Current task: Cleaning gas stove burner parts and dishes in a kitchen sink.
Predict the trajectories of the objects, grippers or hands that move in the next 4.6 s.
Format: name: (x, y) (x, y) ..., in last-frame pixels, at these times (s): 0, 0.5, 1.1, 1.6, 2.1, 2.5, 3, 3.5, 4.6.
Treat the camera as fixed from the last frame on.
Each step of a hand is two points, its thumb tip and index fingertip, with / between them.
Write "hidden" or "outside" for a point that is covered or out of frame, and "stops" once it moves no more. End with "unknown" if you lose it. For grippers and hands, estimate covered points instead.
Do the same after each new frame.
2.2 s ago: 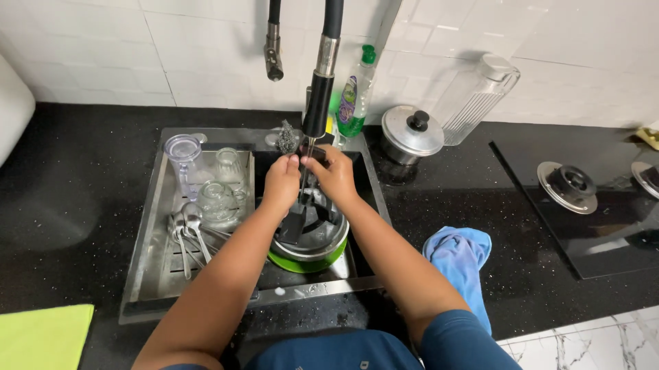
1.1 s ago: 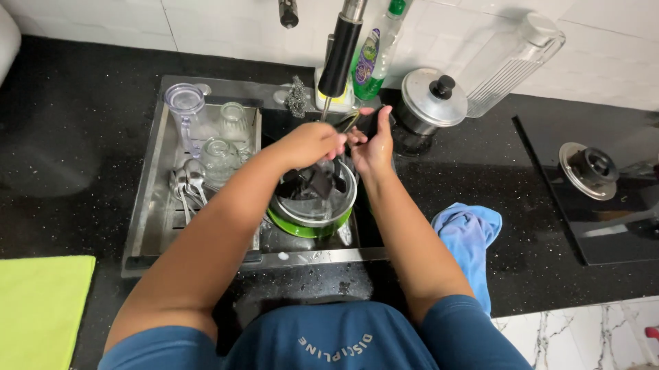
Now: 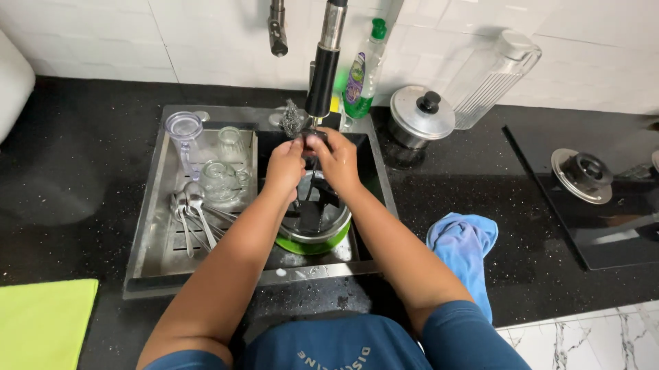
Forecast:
black ring burner grate: (308, 170) (313, 174) (325, 157) (331, 150) (316, 156) (287, 165) (246, 176) (232, 176) (203, 38)
left hand: (300, 139)/(310, 148) (300, 138)/(311, 146) (325, 134)/(331, 140) (314, 163)/(317, 163) (292, 161)/(299, 157) (246, 151)/(264, 155) (196, 172)/(221, 174) (177, 165)/(207, 174) (188, 184)/(164, 165)
right hand: (311, 139)/(311, 131) (311, 145)/(311, 133) (334, 127)/(331, 129) (375, 109)/(369, 113) (374, 117)/(366, 121) (304, 170)/(301, 163) (294, 188)/(294, 174) (292, 206)/(282, 201) (250, 85)/(244, 84)

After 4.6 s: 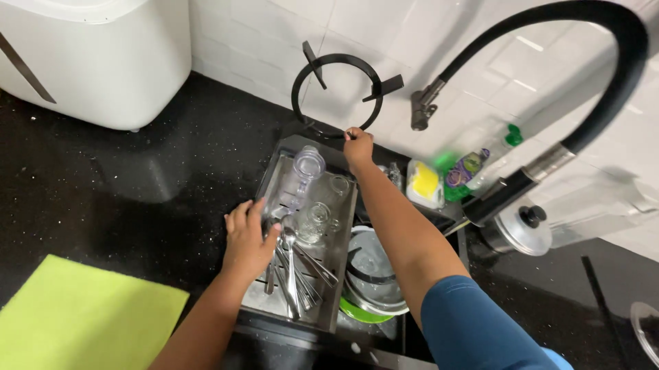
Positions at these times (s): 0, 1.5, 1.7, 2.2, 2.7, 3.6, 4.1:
black ring burner grate: (338, 97) (331, 117) stops
black ring burner grate: (373, 257) (373, 257) (373, 257) (373, 257) (364, 256) (390, 275) (412, 274)
left hand: (276, 227)/(259, 201) (277, 237)/(260, 207) (277, 240)/(261, 210) (275, 246)/(260, 210) (361, 313)/(361, 285) (369, 284)/(363, 271) (393, 253)/(402, 260)
right hand: (351, 142)/(346, 140) (383, 122)/(433, 112) (379, 115)/(432, 102) (390, 277)/(400, 248) (391, 264)/(392, 256) (420, 301)/(419, 295) (426, 324)/(426, 309)

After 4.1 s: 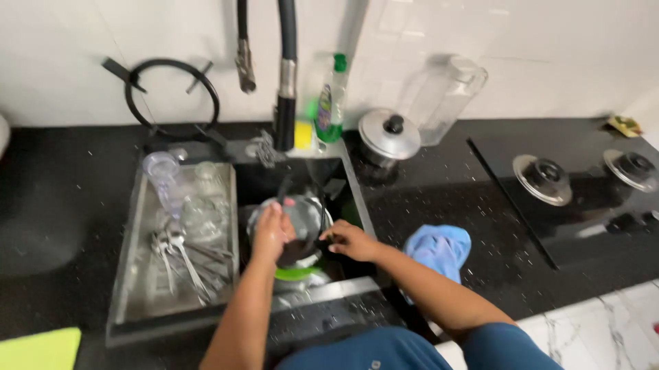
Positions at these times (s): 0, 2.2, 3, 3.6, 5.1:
black ring burner grate: (304, 214) (291, 212) (278, 223) (286, 213) (285, 200)
yellow dish sponge: (302, 135) hidden (291, 210) (285, 215) (288, 207)
blue cloth: (439, 255) (439, 255) (439, 255) (430, 267) (425, 254)
left hand: (274, 204)/(288, 206) (281, 208)/(295, 213) (288, 216)/(286, 202) (283, 210)/(284, 200) (285, 201)/(284, 193)

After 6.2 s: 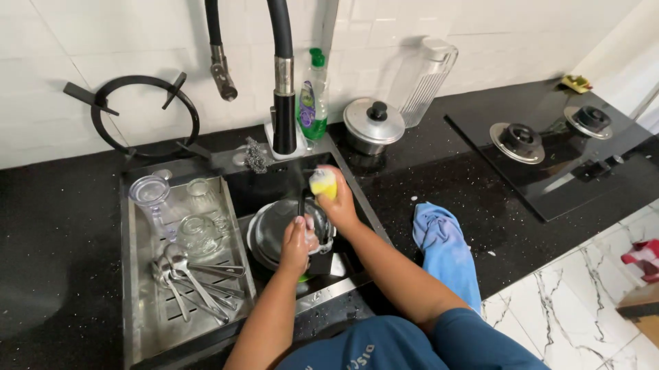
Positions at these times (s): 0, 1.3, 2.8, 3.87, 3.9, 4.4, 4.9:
black ring burner grate: (307, 211) (321, 215) (318, 220) (318, 217) (317, 216) (301, 210) (297, 219)
yellow dish sponge: (323, 184) (341, 179) (336, 184) (342, 195) (342, 195) (335, 186) (304, 193)
left hand: (298, 218)/(309, 228) (313, 222)/(317, 234) (311, 221)/(316, 233) (303, 219)/(316, 220) (304, 218)/(317, 215) (287, 208)/(291, 220) (285, 213)/(288, 228)
right hand: (318, 197)/(318, 170) (326, 184)/(331, 175) (319, 185)/(328, 181) (324, 199)/(331, 186) (322, 199)/(328, 185) (324, 213)/(320, 179) (304, 198)/(299, 188)

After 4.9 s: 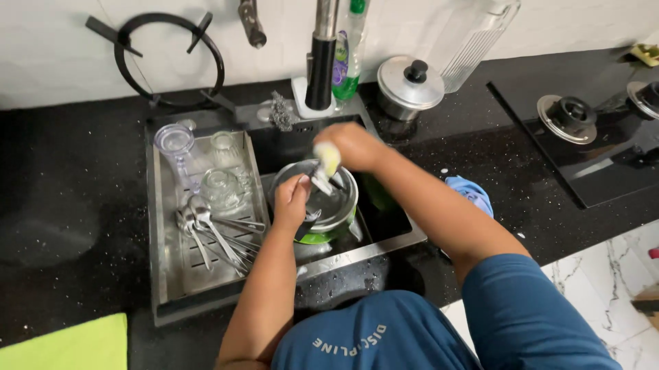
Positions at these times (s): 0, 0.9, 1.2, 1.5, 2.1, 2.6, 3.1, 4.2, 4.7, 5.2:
black ring burner grate: (317, 185) (320, 180) (322, 168) (320, 169) (318, 168) (320, 165) (324, 167) (325, 166) stops
yellow dish sponge: (327, 158) (326, 151) (358, 109) (346, 136) (333, 138) (338, 126) (347, 122) (350, 146) (362, 130) (367, 119)
left hand: (305, 178)/(307, 194) (305, 176)/(310, 188) (301, 175)/(309, 183) (303, 176)/(308, 186) (301, 178)/(311, 185) (307, 180)/(314, 185) (311, 182)/(317, 188) (310, 183)/(317, 187) (312, 184)/(317, 193) (311, 185)/(321, 187)
right hand: (326, 164)/(322, 152) (323, 156)/(322, 145) (341, 128)/(348, 92) (335, 148)/(341, 108) (333, 136)/(334, 105) (334, 132)/(334, 104) (339, 131)/(343, 100) (362, 119)/(344, 117) (369, 110)/(354, 107) (383, 103)/(363, 105)

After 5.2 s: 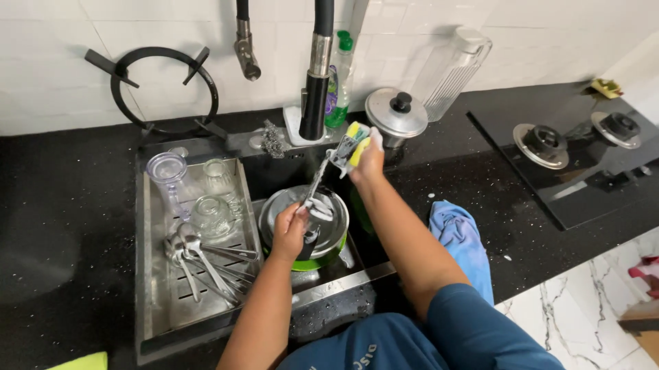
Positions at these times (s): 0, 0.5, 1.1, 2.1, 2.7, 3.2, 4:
black ring burner grate: (321, 192) (326, 194) (317, 198) (315, 198) (316, 203) (315, 210) (314, 205)
yellow dish sponge: (357, 145) (350, 169) (320, 202) (319, 174) (315, 186) (313, 196) (342, 159)
left hand: (305, 208)/(314, 209) (301, 209)/(318, 201) (297, 198)/(306, 200) (299, 197)/(303, 210) (299, 204)/(302, 215) (300, 212)/(306, 215) (295, 207)/(299, 214)
right hand: (373, 130)/(354, 132) (346, 153)/(350, 148) (304, 203)/(315, 194) (320, 182)/(312, 175) (315, 189)/(307, 183) (321, 202)/(315, 194) (333, 172)/(328, 144)

